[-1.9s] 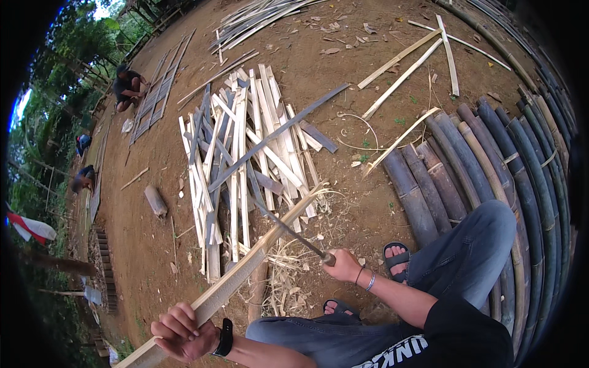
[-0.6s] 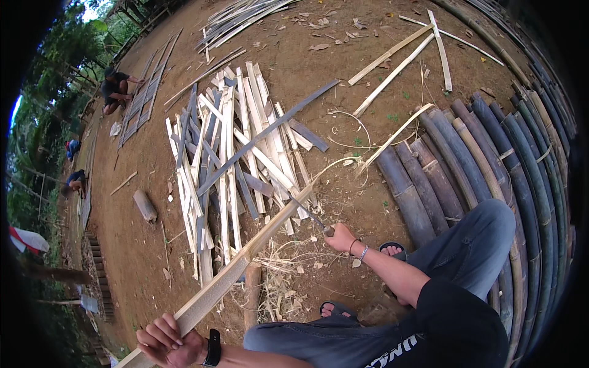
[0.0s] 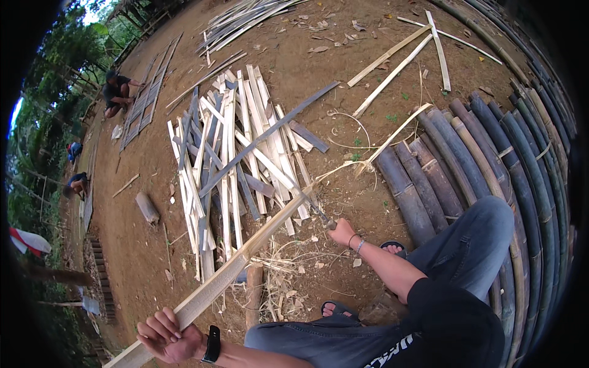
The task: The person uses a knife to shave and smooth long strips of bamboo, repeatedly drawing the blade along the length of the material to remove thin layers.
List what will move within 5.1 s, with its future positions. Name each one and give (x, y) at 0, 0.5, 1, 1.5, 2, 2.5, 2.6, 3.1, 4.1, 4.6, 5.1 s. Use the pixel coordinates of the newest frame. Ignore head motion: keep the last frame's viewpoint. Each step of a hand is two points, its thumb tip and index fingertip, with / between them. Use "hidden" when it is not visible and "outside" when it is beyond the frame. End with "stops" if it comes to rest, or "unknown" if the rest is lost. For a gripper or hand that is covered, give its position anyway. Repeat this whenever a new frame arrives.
pale bamboo strip: (237, 263) (229, 276) (225, 293) (219, 290) (220, 293) (217, 291) (220, 287) (218, 290) (214, 302) (223, 285) (221, 284)
long knife with wooden handle: (318, 212) (325, 217) (276, 260) (279, 251) (310, 226) (284, 253) (311, 234) (305, 234) (278, 253) (321, 215) (317, 215)
left hand: (138, 336)/(160, 342) (136, 337)/(162, 346) (141, 341)/(166, 349) (146, 353)/(163, 340) (145, 352)/(167, 341) (141, 348)/(172, 345) (141, 347)/(173, 345) (141, 342)/(170, 342) (143, 345)/(172, 345) (139, 341)/(171, 343) (137, 342)/(167, 342)
right hand: (329, 228)/(335, 230) (336, 232)/(341, 232) (311, 284)/(317, 283) (308, 275)/(314, 275) (319, 256)/(326, 257) (313, 270)/(320, 271) (321, 257)/(327, 258) (314, 260)/(323, 260) (312, 274)/(319, 273) (324, 240)/(330, 241) (326, 241)/(332, 241)

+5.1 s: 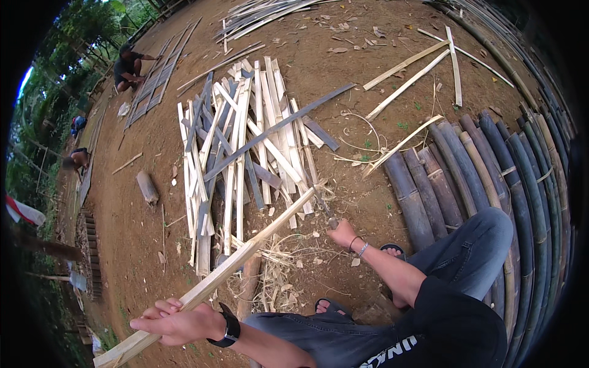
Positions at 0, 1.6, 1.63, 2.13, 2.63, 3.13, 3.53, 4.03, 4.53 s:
pale bamboo strip: (230, 264) (220, 263) (220, 263) (214, 281) (218, 289) (204, 271) (219, 304) (252, 301) (257, 288)
long knife with wooden handle: (326, 209) (323, 203) (318, 208) (309, 221) (311, 232) (357, 192) (353, 210) (308, 255) (319, 235)
left hand: (130, 319)/(163, 322) (126, 305)/(155, 304) (126, 307)/(156, 307) (137, 316)/(155, 317) (160, 340)/(176, 333) (145, 299)/(166, 283) (155, 327)/(180, 330) (199, 358)/(208, 350) (198, 358)/(207, 348)
right hand: (331, 235)/(337, 237) (329, 229)/(337, 231) (326, 234)/(334, 236) (322, 254)/(332, 255) (329, 263)/(338, 264) (373, 224)/(387, 219) (378, 235)/(393, 237) (335, 277)/(348, 285) (338, 255)/(351, 270)

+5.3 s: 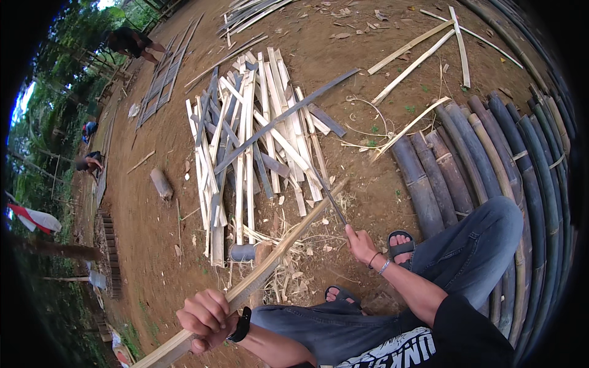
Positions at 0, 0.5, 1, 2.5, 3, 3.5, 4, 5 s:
pale bamboo strip: (261, 272) (250, 274) (246, 278) (247, 267) (243, 269) (244, 268) (240, 274) (241, 261)
long knife with wooden handle: (336, 207) (305, 228) (302, 243) (315, 215) (315, 231) (286, 235) (302, 228) (314, 210)
left hand: (197, 341)/(206, 333) (187, 333)/(198, 326) (184, 332)/(200, 326) (174, 319)/(192, 317) (172, 321)/(189, 319) (172, 320)/(190, 321) (177, 320)/(194, 318) (168, 309)/(184, 312)
right hand: (347, 227)/(354, 251) (326, 250)/(337, 260) (328, 261)/(340, 271) (329, 235)/(343, 251) (330, 245)/(347, 258) (311, 257)/(329, 270) (325, 252)/(339, 267) (330, 228)/(345, 244)

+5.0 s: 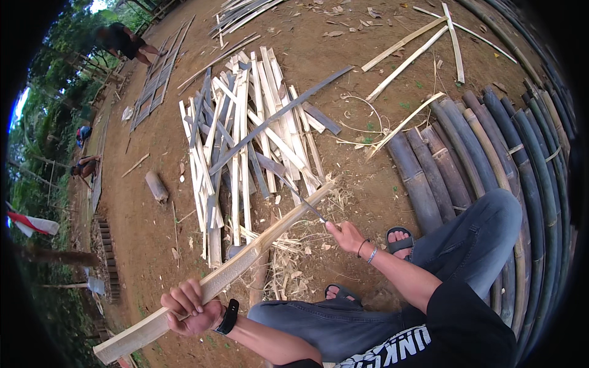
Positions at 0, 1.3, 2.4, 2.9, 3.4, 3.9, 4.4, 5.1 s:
pale bamboo strip: (239, 263) (242, 251) (254, 238) (248, 239) (225, 259) (169, 340) outside (119, 342)
long knife with wooden handle: (311, 209) (320, 213) (339, 199) (341, 198) (340, 199) (363, 185) (335, 199) (343, 180)
left hand: (166, 315)/(183, 317) (157, 304)/(173, 308) (152, 297)/(168, 304) (148, 288)/(165, 298) (139, 296)/(154, 304) (109, 366)/outside unknown
right hand: (328, 226)/(344, 241) (333, 222)/(349, 239) (343, 204)/(355, 225) (343, 202)/(353, 223) (348, 210)/(356, 223) (364, 197)/(364, 219) (345, 210)/(351, 230) (356, 197)/(358, 220)

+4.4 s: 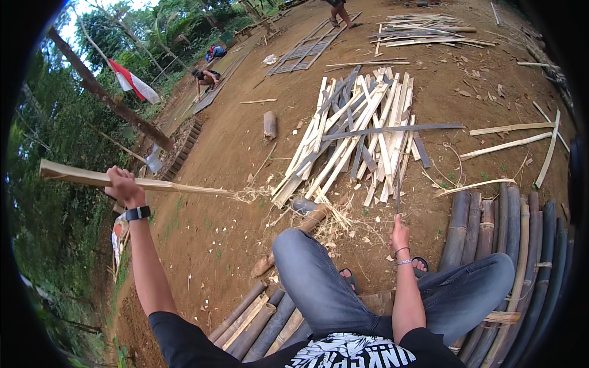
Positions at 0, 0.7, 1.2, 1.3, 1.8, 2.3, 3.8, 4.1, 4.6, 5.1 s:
pale bamboo strip: (147, 184) (214, 157) (331, 182) (326, 187) (322, 199) (315, 189) (313, 184) (314, 182) (314, 182) (307, 186)
long knife with wooden handle: (399, 202) (411, 187) (416, 215) (397, 218) (395, 217) (389, 224) (404, 231) (382, 222) (382, 221) (378, 216)
left hand: (113, 165)/(117, 176) (148, 142)/(156, 157) (277, 167)/(281, 175) (269, 173)/(273, 180) (248, 181)/(252, 190) (243, 165)/(253, 173) (247, 158)/(255, 165) (253, 159)/(255, 166) (248, 160)/(252, 168) (240, 174)/(247, 183)
right hand: (400, 214)/(394, 232) (413, 203)/(404, 222) (415, 231)/(412, 246) (399, 234)/(400, 249) (394, 235)/(397, 253) (390, 235)/(392, 255) (399, 243)/(394, 264) (380, 237)/(382, 259) (380, 238)/(377, 259) (374, 234)/(379, 253)

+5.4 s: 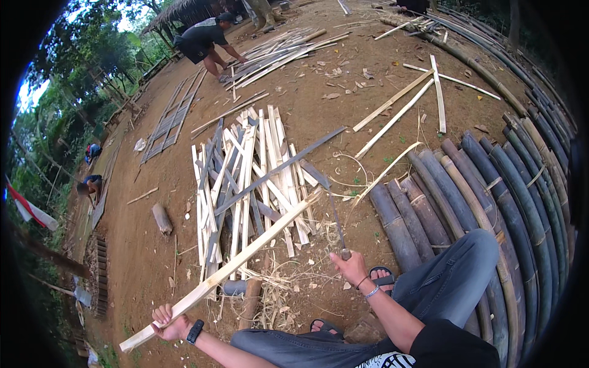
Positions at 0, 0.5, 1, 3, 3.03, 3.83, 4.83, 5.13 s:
pale bamboo strip: (230, 267) (240, 243) (250, 237) (247, 230) (246, 230) (264, 126) (300, 154) (282, 201)
long knife with wooden handle: (340, 232) (358, 135) (371, 135) (376, 118) (376, 117) outside outside outside
left hand: (150, 324)/(161, 324) (156, 336)/(164, 332) (154, 325)/(165, 325) (169, 315)/(162, 299) (169, 315)/(162, 299) (237, 263)/(247, 254) (272, 233)/(272, 224) (137, 48)/(138, 48)
right hand: (332, 255)/(341, 265) (332, 158)/(337, 161) (343, 155)/(348, 157) (350, 126)/(347, 131) (350, 124)/(348, 129) outside outside (164, 35)/(198, 22)

